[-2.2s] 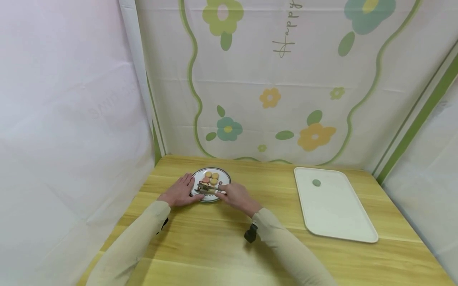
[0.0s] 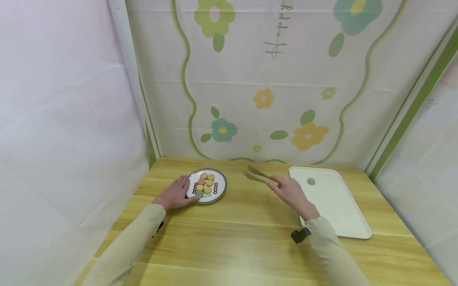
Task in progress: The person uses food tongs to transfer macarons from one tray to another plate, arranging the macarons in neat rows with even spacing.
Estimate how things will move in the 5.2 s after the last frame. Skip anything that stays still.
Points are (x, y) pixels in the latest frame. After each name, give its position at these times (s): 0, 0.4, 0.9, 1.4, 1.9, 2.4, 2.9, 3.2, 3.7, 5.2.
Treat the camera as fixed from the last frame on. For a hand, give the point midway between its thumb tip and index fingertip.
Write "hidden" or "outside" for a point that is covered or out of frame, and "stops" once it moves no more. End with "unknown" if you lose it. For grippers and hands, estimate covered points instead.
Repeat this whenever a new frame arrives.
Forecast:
metal food tongs: (264, 178) (277, 174) (295, 176) (309, 178) (322, 181) (326, 183) (324, 184) (324, 184) (323, 184) (308, 178)
green macaron: (311, 181) (311, 181) (311, 181) (311, 181) (311, 181) (311, 181) (311, 180) (311, 180) (310, 180) (295, 172)
right hand: (269, 183) (282, 181) (304, 184) (317, 185) (329, 187) (333, 190) (332, 191) (332, 191) (331, 192) (315, 185)

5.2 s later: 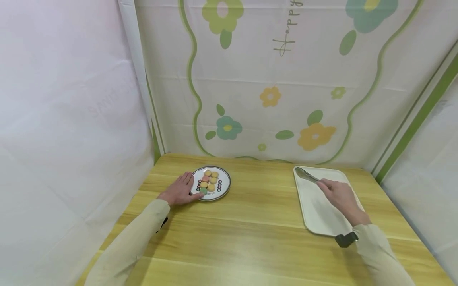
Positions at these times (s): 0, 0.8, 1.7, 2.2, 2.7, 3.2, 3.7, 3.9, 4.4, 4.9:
metal food tongs: (313, 179) (287, 178) (256, 179) (237, 186) (231, 190) (227, 191) (223, 192) (223, 192) (221, 189) (222, 185)
green macaron: (301, 173) (274, 174) (243, 175) (224, 185) (219, 189) (215, 190) (212, 192) stops
right hand: (320, 186) (294, 185) (262, 186) (247, 195) (239, 197) (233, 197) (227, 195) (227, 195) (227, 197) (226, 192)

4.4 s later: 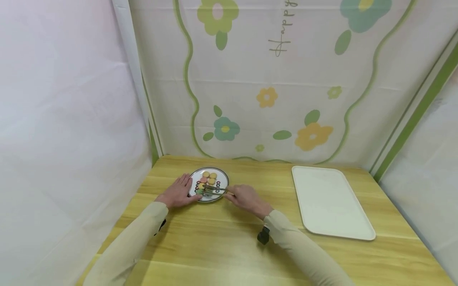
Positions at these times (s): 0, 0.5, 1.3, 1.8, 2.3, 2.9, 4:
metal food tongs: (219, 190) (220, 186) (239, 184) (262, 183) (288, 181) (322, 181) (369, 200)
right hand: (225, 198) (224, 193) (247, 193) (268, 191) (296, 190) (332, 191) (378, 211)

